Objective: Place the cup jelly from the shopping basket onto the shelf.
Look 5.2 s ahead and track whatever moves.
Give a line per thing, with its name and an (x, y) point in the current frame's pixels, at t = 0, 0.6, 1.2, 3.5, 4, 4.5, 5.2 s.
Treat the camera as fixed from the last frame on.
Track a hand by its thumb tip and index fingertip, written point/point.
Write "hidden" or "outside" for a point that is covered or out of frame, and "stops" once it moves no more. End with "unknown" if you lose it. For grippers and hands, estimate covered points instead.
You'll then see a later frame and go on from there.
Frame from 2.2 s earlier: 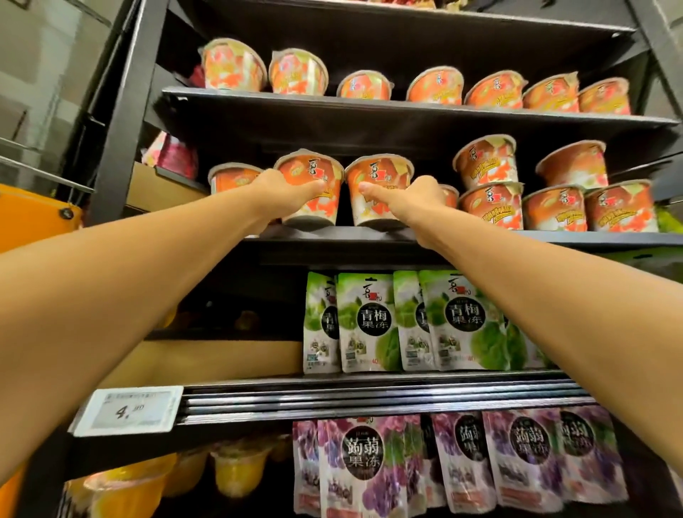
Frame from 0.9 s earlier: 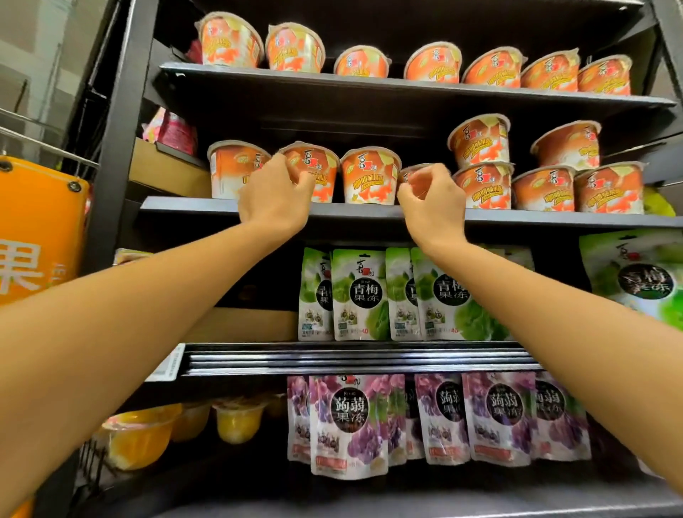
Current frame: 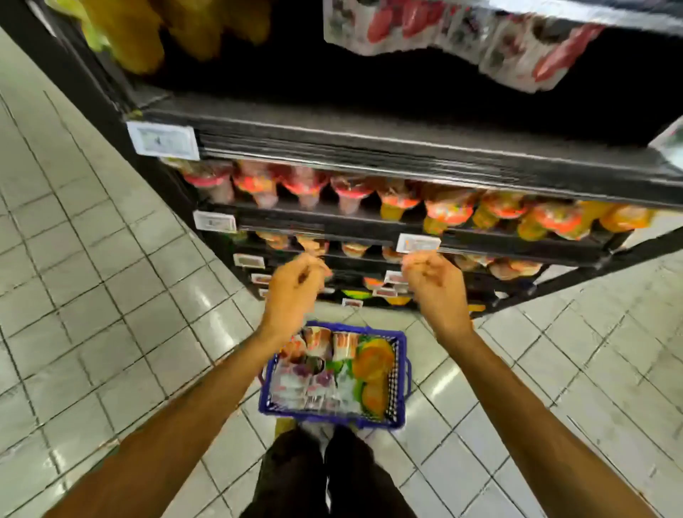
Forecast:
left hand: (316, 274)/(329, 280) (311, 345)/(310, 351) (337, 340)/(319, 339) unknown
right hand: (407, 267)/(405, 272) (348, 351)/(348, 352) (342, 347)/(349, 349) unknown

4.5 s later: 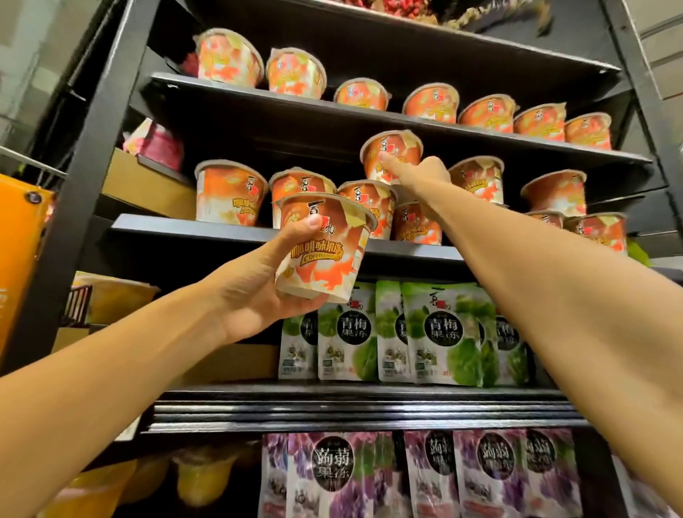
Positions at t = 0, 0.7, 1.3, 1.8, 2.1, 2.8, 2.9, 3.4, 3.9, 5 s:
orange jelly cup: (322, 246) (341, 118) (332, 140) (333, 148) (336, 150) hidden hidden hidden hidden hidden
left hand: (322, 231)/(326, 240) (363, 90)/(330, 124) (345, 116)/(300, 136) (342, 131)/(306, 149) (337, 126)/(303, 149) outside outside unknown
right hand: (382, 150)/(419, 170) (403, 216)/(413, 243) (402, 218)/(409, 246) (402, 216)/(409, 244) (403, 217)/(408, 244) (444, 490)/outside outside unknown

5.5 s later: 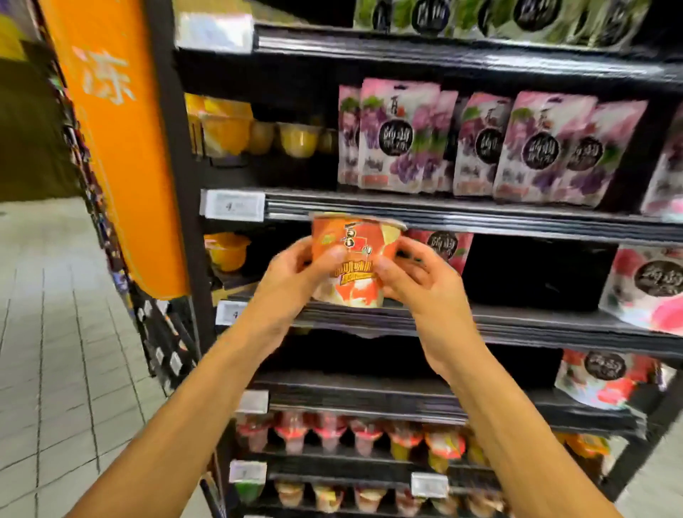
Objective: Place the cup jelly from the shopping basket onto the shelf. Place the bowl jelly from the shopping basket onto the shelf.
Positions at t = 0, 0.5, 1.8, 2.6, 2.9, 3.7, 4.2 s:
orange jelly cup: (353, 260) outside outside outside hidden hidden hidden
left hand: (350, 254)/(345, 242) outside outside outside (356, 207)/(365, 215) outside outside
right hand: (376, 265)/(385, 238) outside outside outside (431, 184)/(413, 203) outside outside

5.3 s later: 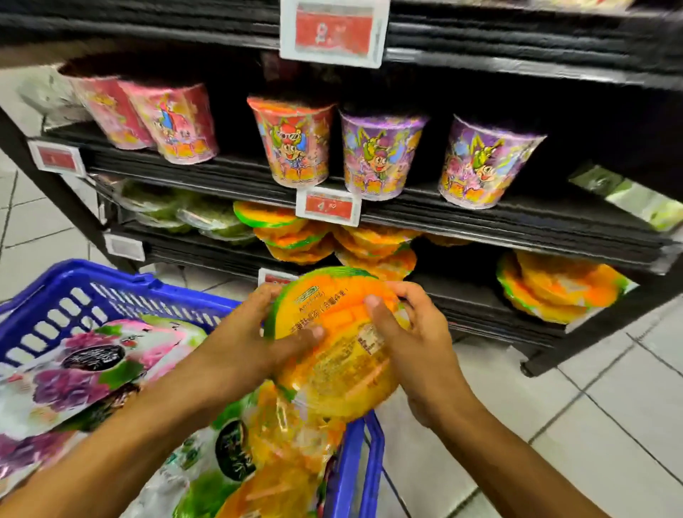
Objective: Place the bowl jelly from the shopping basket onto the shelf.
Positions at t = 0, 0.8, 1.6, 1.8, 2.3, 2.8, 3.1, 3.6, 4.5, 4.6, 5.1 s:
orange and green jelly bowl: (336, 342) (454, 313) (453, 289) (451, 302) stops
orange and green jelly bowl: (293, 429) (293, 429) (293, 429) (293, 429) (293, 429) (289, 423) (269, 409) (389, 324) (463, 278) (462, 277) (458, 288)
left hand: (322, 330)/(314, 294) (428, 323)/(423, 320) (438, 325)/(436, 313) (420, 301)/(421, 293) (285, 401)/(282, 391) (289, 403)/(256, 372) (268, 388)/(251, 403) (354, 297)/(360, 323) (428, 283)/(426, 283) (427, 284)/(421, 284) (395, 288)/(387, 311)
right hand: (365, 297)/(369, 291) (479, 329)/(471, 332) (477, 302)/(462, 301) (483, 316)/(475, 319) (289, 387)/(285, 370) (309, 393)/(312, 361) (298, 351)/(293, 332) (423, 314)/(409, 334) (491, 285)/(481, 287) (493, 286)/(480, 286) (445, 320)/(438, 321)

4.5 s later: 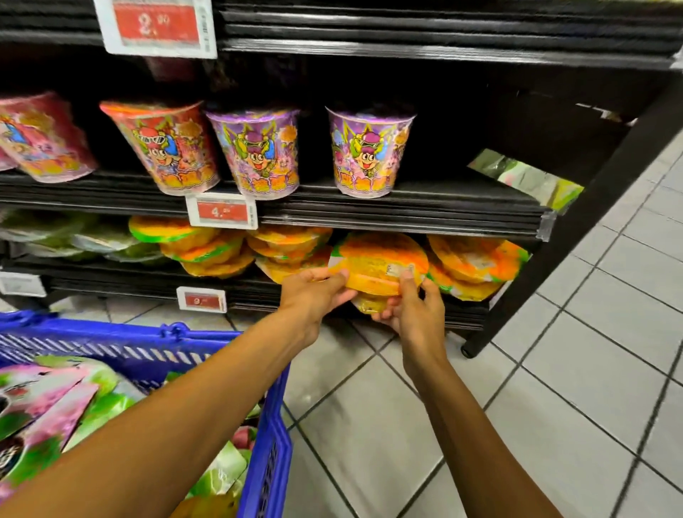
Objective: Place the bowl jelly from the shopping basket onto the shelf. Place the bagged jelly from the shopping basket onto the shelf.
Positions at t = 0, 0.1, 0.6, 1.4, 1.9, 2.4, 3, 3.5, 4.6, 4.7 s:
orange and green jelly bowl: (208, 507) (208, 507) (208, 507) outside (289, 315) (381, 258) (383, 254) (372, 252) stops
left hand: (347, 274)/(345, 275) (346, 275)/(343, 277) (303, 282)/(295, 307) (150, 494)/(123, 487) (252, 292)/(232, 302) (352, 258)/(346, 261) (345, 259)/(345, 265) (159, 318)/(163, 322) outside outside
right hand: (406, 268)/(400, 272) (407, 268)/(399, 271) (353, 308)/(344, 310) outside/(190, 426) (333, 299)/(323, 284) (398, 278)/(431, 244) (415, 275)/(422, 266) (198, 368)/(198, 373) outside outside

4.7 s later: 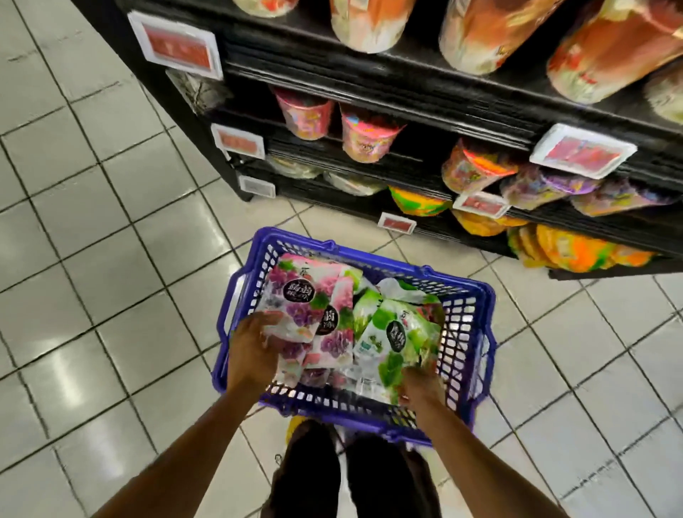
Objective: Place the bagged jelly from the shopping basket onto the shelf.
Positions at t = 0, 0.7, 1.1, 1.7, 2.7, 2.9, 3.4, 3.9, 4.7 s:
pink grape jelly bag: (296, 298) (323, 312) (340, 281) hidden hidden hidden hidden hidden hidden
green plum jelly bag: (394, 343) (403, 339) (525, 331) hidden hidden hidden hidden hidden hidden
left hand: (271, 338)/(279, 324) (323, 337)/(315, 321) (330, 368)/(333, 314) unknown
right hand: (403, 374)/(397, 379) (381, 343)/(396, 342) (519, 370)/(515, 333) unknown

